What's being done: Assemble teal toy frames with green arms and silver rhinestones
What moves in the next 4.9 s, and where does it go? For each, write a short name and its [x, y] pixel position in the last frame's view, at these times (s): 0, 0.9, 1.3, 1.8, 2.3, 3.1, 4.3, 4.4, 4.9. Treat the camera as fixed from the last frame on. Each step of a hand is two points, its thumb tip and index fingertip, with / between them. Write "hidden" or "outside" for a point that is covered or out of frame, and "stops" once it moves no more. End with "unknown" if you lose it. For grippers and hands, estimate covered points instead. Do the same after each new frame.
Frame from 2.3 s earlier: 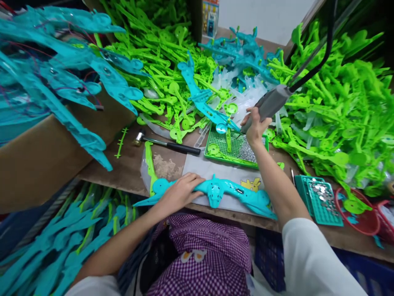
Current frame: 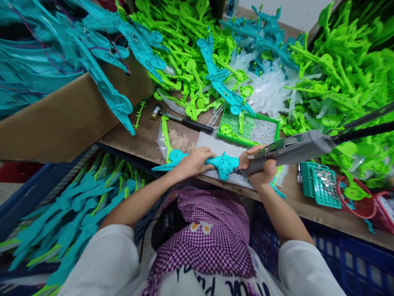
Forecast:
grey electric screwdriver: [288, 152] [269, 166] [309, 158] [262, 95] [236, 92] [256, 93] [270, 60] stops
left hand: [214, 167]/[216, 159] [214, 168]/[216, 159] [213, 167]/[216, 158] [239, 144]/[237, 123] [227, 137]/[220, 121] [241, 136]/[233, 122] [236, 168]/[237, 156] stops
right hand: [270, 162]/[248, 153] [242, 177]/[229, 169] [278, 163]/[254, 143] [296, 155]/[292, 149] [349, 191]/[346, 192] [351, 175]/[343, 163] [256, 160]/[254, 162] [253, 161]/[250, 164] [248, 165]/[245, 168]

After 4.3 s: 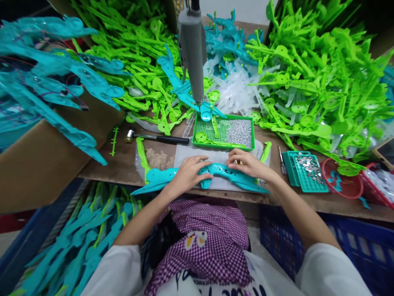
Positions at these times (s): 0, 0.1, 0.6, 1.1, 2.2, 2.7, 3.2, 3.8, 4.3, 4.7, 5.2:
grey electric screwdriver: [193, 51] [193, 51] [193, 51] [193, 51] [193, 51] [193, 51] [193, 51] [193, 51] [193, 51] [193, 51] [195, 64]
teal toy frame with green arms: [207, 173] [207, 174] [207, 174] [207, 173] [206, 176] [216, 185] [219, 198] [205, 177] [201, 178] [197, 172] [196, 172]
left hand: [214, 176]/[214, 164] [213, 177]/[213, 164] [213, 177]/[213, 164] [214, 177]/[213, 165] [253, 182]/[246, 175] [259, 197]/[263, 180] [261, 198]/[253, 183] [255, 183]/[250, 176] [251, 180]/[247, 172] [244, 172]/[243, 171] [242, 172]/[240, 170]
right hand: [230, 165]/[230, 166] [228, 166]/[227, 169] [224, 171]/[223, 174] [226, 173]/[222, 165] [268, 176]/[266, 174] [288, 189]/[272, 164] [322, 186]/[273, 165] [261, 175]/[258, 171] [258, 173]/[258, 170] [265, 171]/[265, 175] [183, 83]/[190, 76]

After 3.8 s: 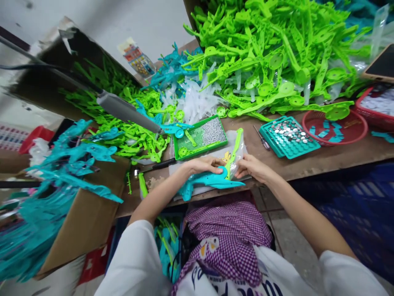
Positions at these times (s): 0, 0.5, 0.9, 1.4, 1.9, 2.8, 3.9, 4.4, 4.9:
grey electric screwdriver: [128, 113] [128, 113] [128, 113] [105, 123] [150, 110] [159, 110] [176, 144] [170, 148] [171, 151]
right hand: [234, 164]/[233, 161] [236, 162]/[238, 159] [236, 158]/[242, 161] [128, 130]/[138, 120] [167, 107]/[174, 113] [174, 107]/[177, 113] [201, 154]/[205, 151] [197, 152]/[201, 151] [197, 156]/[201, 153]

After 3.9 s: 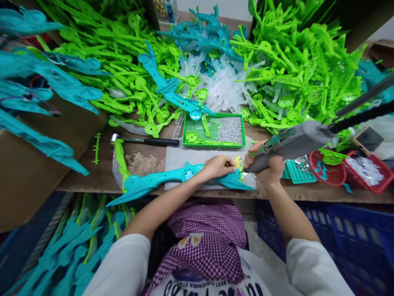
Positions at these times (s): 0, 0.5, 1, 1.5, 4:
grey electric screwdriver: [289, 146] [267, 143] [270, 147] [266, 154] hidden
teal toy frame with green arms: [188, 173] [189, 173] [188, 173] [188, 172] [148, 177]
left hand: [235, 169]/[235, 168] [235, 170]/[234, 169] [235, 171]/[235, 170] [235, 170]/[233, 170] [127, 167]/[130, 173]
right hand: [273, 160]/[249, 152] [253, 154]/[240, 150] [255, 159]/[241, 152] [249, 165]/[241, 157] outside/[47, 245]

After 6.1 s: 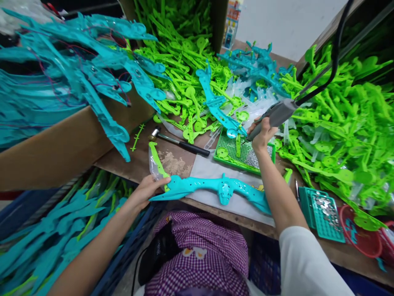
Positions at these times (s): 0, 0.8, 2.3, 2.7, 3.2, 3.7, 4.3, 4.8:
grey electric screwdriver: [273, 118] [224, 156] [261, 124] [249, 117] [250, 116] [250, 115] [202, 153] [172, 159]
teal toy frame with green arms: [225, 189] [218, 191] [221, 191] [223, 190] [223, 189] [224, 189] [217, 191] [214, 192]
right hand: [266, 117]/[256, 122] [215, 171]/[199, 158] [249, 125]/[239, 129] [241, 117]/[235, 121] [243, 116]/[236, 121] [243, 115]/[235, 121] [192, 165]/[180, 159] [154, 176]/[156, 169]

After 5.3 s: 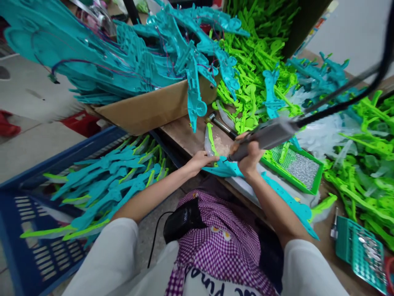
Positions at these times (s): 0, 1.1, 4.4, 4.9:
grey electric screwdriver: [265, 137] [332, 125] [333, 129] [353, 129]
teal toy frame with green arms: [259, 181] [269, 183] [272, 183] [272, 183]
left hand: [221, 158]/[218, 158] [209, 168]/[211, 168] unknown
right hand: [252, 141]/[239, 140] [318, 123]/[307, 127] [321, 125]/[308, 128] [341, 127]/[325, 126]

